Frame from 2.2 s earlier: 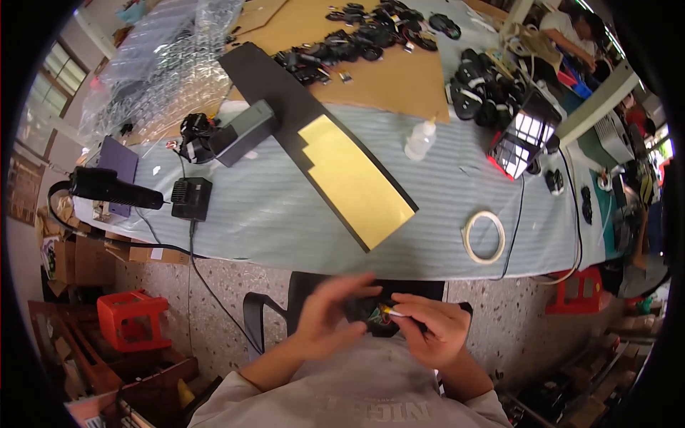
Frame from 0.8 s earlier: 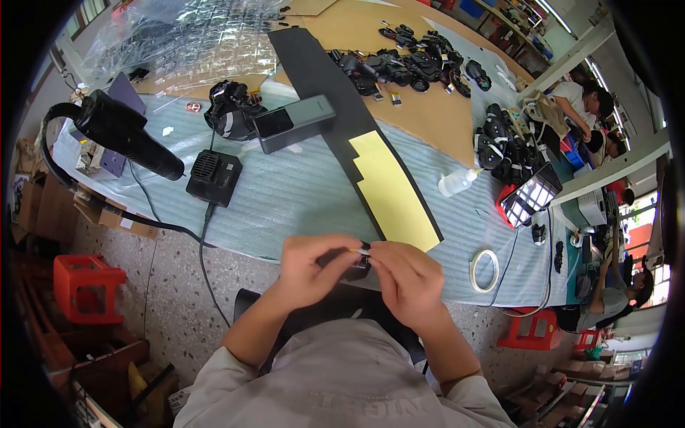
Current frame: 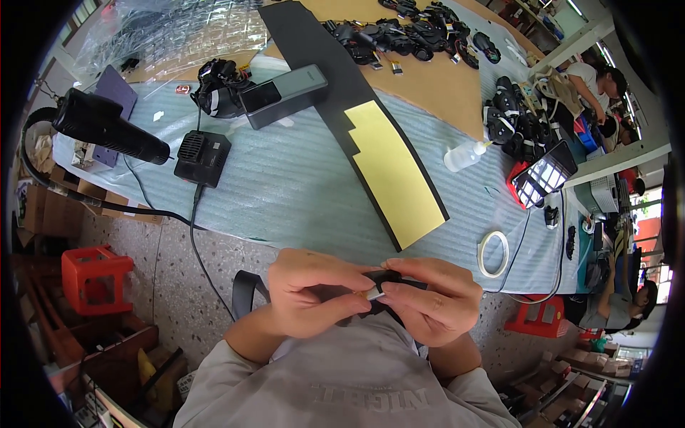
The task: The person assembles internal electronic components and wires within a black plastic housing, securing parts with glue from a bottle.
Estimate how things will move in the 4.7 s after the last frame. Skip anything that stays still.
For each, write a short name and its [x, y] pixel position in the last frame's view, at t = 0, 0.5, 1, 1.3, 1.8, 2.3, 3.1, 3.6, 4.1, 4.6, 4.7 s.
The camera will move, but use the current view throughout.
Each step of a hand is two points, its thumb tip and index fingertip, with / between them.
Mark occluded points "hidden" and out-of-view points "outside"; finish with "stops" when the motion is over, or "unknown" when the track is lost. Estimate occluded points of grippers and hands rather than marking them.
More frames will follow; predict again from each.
black plastic housing with circuit board: [369, 289] [384, 295] [384, 292] [355, 258] [308, 243] [393, 282] [442, 308] [439, 305] [440, 310] [467, 320] [472, 326]
small silver battery with yellow tape: [375, 292] [384, 275] [383, 270] [348, 241] [291, 218] [387, 254] [442, 291] [441, 286] [444, 291] [454, 332] [458, 342]
small black foam adhesive pad: hidden hidden hidden hidden hidden [420, 263] [470, 299] [455, 301] [449, 298] [462, 330] [462, 345]
left hand: [365, 300]/[367, 284] [384, 286]/[390, 254] [374, 271]/[391, 244] [338, 248]/[346, 231] [290, 227]/[296, 211] [376, 265]/[389, 248] [433, 296]/[444, 286] [429, 291]/[443, 276] [434, 297]/[445, 283] [447, 337]/[459, 326] [456, 349]/[466, 334]
right hand: [384, 290]/[389, 284] [396, 274]/[404, 261] [395, 276]/[398, 271] [380, 207]/[391, 195] [355, 152]/[355, 145] [421, 258]/[425, 252] [474, 297]/[480, 288] [454, 304]/[466, 299] [451, 304]/[464, 298] [467, 335]/[477, 328] [470, 339]/[479, 336]

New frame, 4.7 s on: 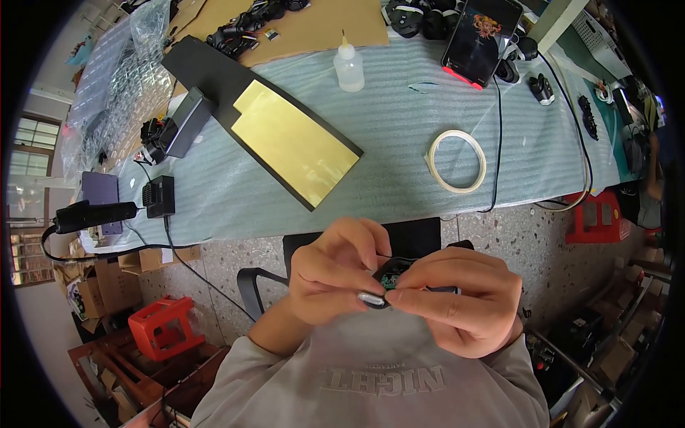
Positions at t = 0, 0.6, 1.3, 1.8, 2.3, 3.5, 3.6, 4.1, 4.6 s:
black plastic housing with circuit board: [393, 274] hidden hidden [388, 304] [388, 273] [374, 267] [383, 274] [366, 259] [363, 238]
small silver battery with yellow tape: [371, 299] [382, 307] [379, 289] [410, 247] [424, 243] [405, 301] [409, 302] [414, 236] [402, 251]
small black foam adhesive pad: [382, 303] [390, 304] [383, 290] [421, 246] [426, 252] [405, 315] [411, 315] [409, 243] [398, 256]
left hand: [370, 309]/[381, 287] [370, 323]/[370, 294] [368, 298]/[365, 273] [382, 311]/[391, 262] [394, 294]/[404, 267] [390, 280]/[393, 238] [395, 291]/[406, 267] [350, 250]/[383, 248] [348, 253]/[374, 237]
right hand: [413, 292]/[399, 289] [397, 296]/[405, 288] [391, 300]/[382, 277] [422, 257]/[415, 232] [429, 253]/[432, 237] [425, 312]/[395, 279] [428, 305]/[397, 273] [410, 251]/[411, 227] [403, 263]/[403, 242]

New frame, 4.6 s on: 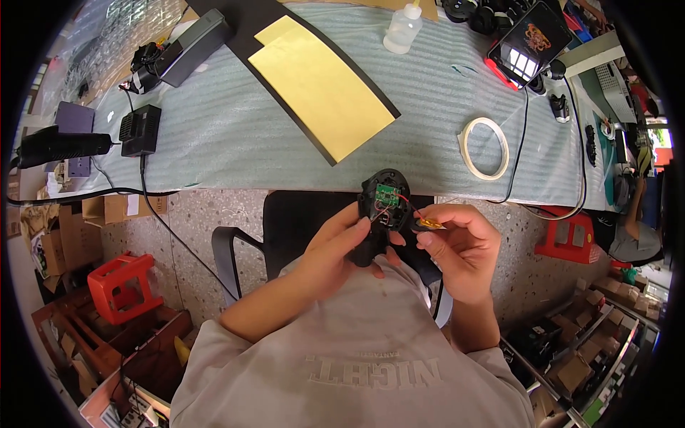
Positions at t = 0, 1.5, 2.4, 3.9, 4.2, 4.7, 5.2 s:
black plastic housing with circuit board: [383, 205] [380, 213] [371, 219] [301, 182] [316, 194] [334, 196] [335, 195]
small silver battery with yellow tape: [427, 225] [403, 209] [387, 220] [308, 177] [334, 190] [356, 196] [358, 192]
clear glue bottle with yellow nozzle: [404, 29] [404, 29] [404, 29] [403, 26] [487, 173] [389, 243] [382, 231]
left hand: [368, 219]/[392, 207] [380, 224]/[386, 200] [370, 244]/[381, 228] [312, 222]/[290, 139] [339, 225]/[304, 143] [351, 227]/[322, 150] [349, 228]/[328, 149]
right hand: [425, 238]/[431, 216] [402, 216]/[410, 209] [376, 246]/[370, 213] [404, 25]/[424, 11] [488, 196]/[491, 136] [382, 267]/[368, 211] [383, 255]/[368, 199]

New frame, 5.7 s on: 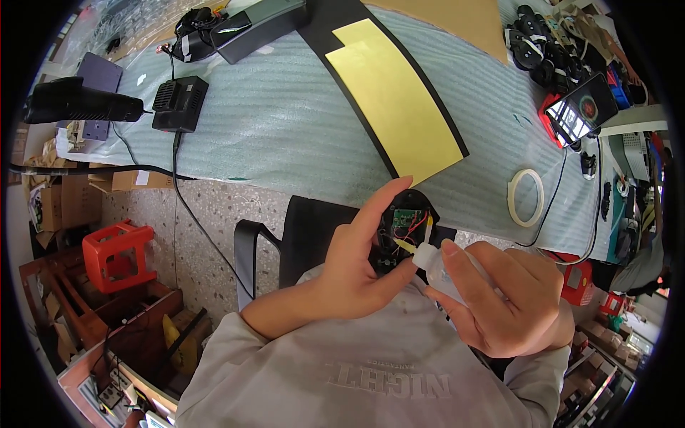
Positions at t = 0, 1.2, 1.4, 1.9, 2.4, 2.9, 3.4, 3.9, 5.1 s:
clear glue bottle with yellow nozzle: [452, 273] [452, 288] [453, 289] [455, 292] [455, 289] [501, 289] [492, 289] [498, 285] [530, 275]
left hand: [412, 260]/[406, 180] [412, 265]/[408, 182] [418, 266]/[410, 184] [415, 267]/[410, 184] [417, 268]/[411, 186] [420, 267]/[412, 184] stops
right hand: [444, 292]/[455, 247] [452, 313]/[458, 268] [454, 313]/[459, 268] [455, 313]/[463, 273] [458, 310]/[464, 270] [487, 304]/[504, 261] [480, 306]/[492, 262] [481, 304]/[498, 259] [486, 294]/[522, 240]

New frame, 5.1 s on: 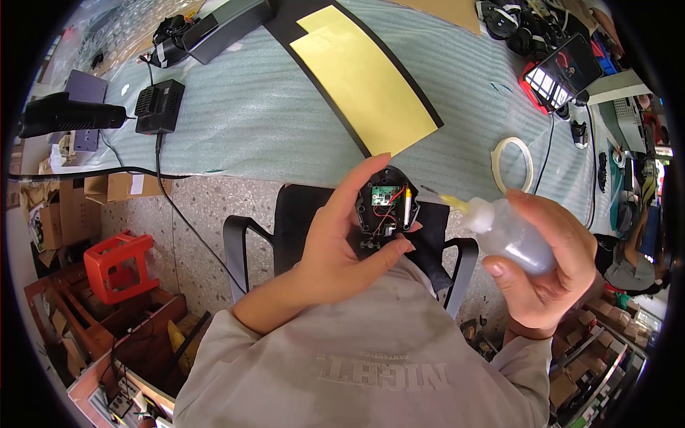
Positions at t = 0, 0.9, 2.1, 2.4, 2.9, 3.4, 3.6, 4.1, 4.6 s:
black plastic housing with circuit board: [385, 204] [389, 208] [370, 208] [381, 174] [469, 165] [471, 228] [440, 228] [430, 242] [432, 265]
small silver battery with yellow tape: [408, 205] [414, 209] [390, 205] [391, 156] [490, 151] hidden hidden hidden [427, 244]
clear glue bottle with yellow nozzle: [512, 236] [454, 264] [490, 55] stops
left hand: [402, 245]/[386, 157] [403, 245]/[390, 158] [387, 243]/[371, 159] [339, 189]/[377, 122] [382, 155]/[445, 104] [401, 282]/[456, 191] [390, 258]/[425, 190] [407, 276]/[428, 216] [401, 300]/[402, 256]
right hand: [468, 266]/[500, 200] [441, 281]/[446, 230] [478, 56]/[495, 43] [455, 260]/[527, 217] [420, 262]/[507, 207] [426, 252]/[496, 208] [413, 260]/[463, 206] [419, 281]/[451, 217] [430, 315]/[476, 244]

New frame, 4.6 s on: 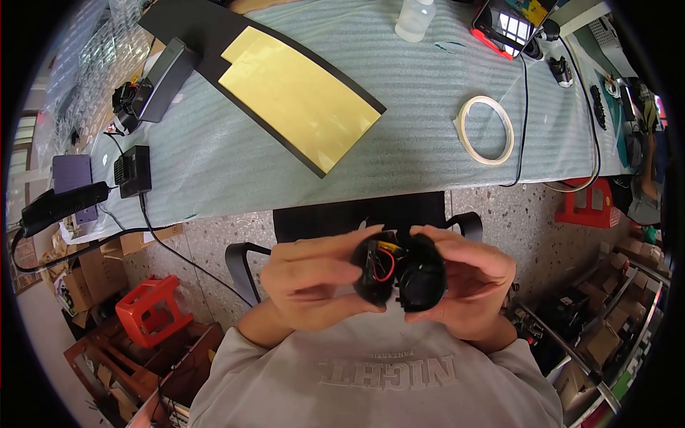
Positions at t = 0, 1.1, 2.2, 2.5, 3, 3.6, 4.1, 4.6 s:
black plastic housing with circuit board: [394, 271] [386, 311] [376, 252] [393, 276] [378, 262] [375, 234] [371, 248] [367, 299]
small silver battery with yellow tape: [387, 247] [384, 303] hidden hidden [384, 279] [382, 241] [381, 261] hidden
left hand: [372, 309]/[356, 267] [359, 331]/[358, 337] [372, 268]/[352, 225] [380, 306]/[380, 251] [326, 259]/[383, 252] [324, 223]/[374, 219] [325, 249]/[376, 235] [381, 300]/[382, 256]
right hand: [404, 322]/[437, 241] [393, 346]/[426, 240] [377, 287]/[404, 204] [396, 317]/[410, 213] [365, 302]/[449, 200] [543, 215]/[549, 210] [478, 244]/[485, 229] [377, 313]/[401, 285]

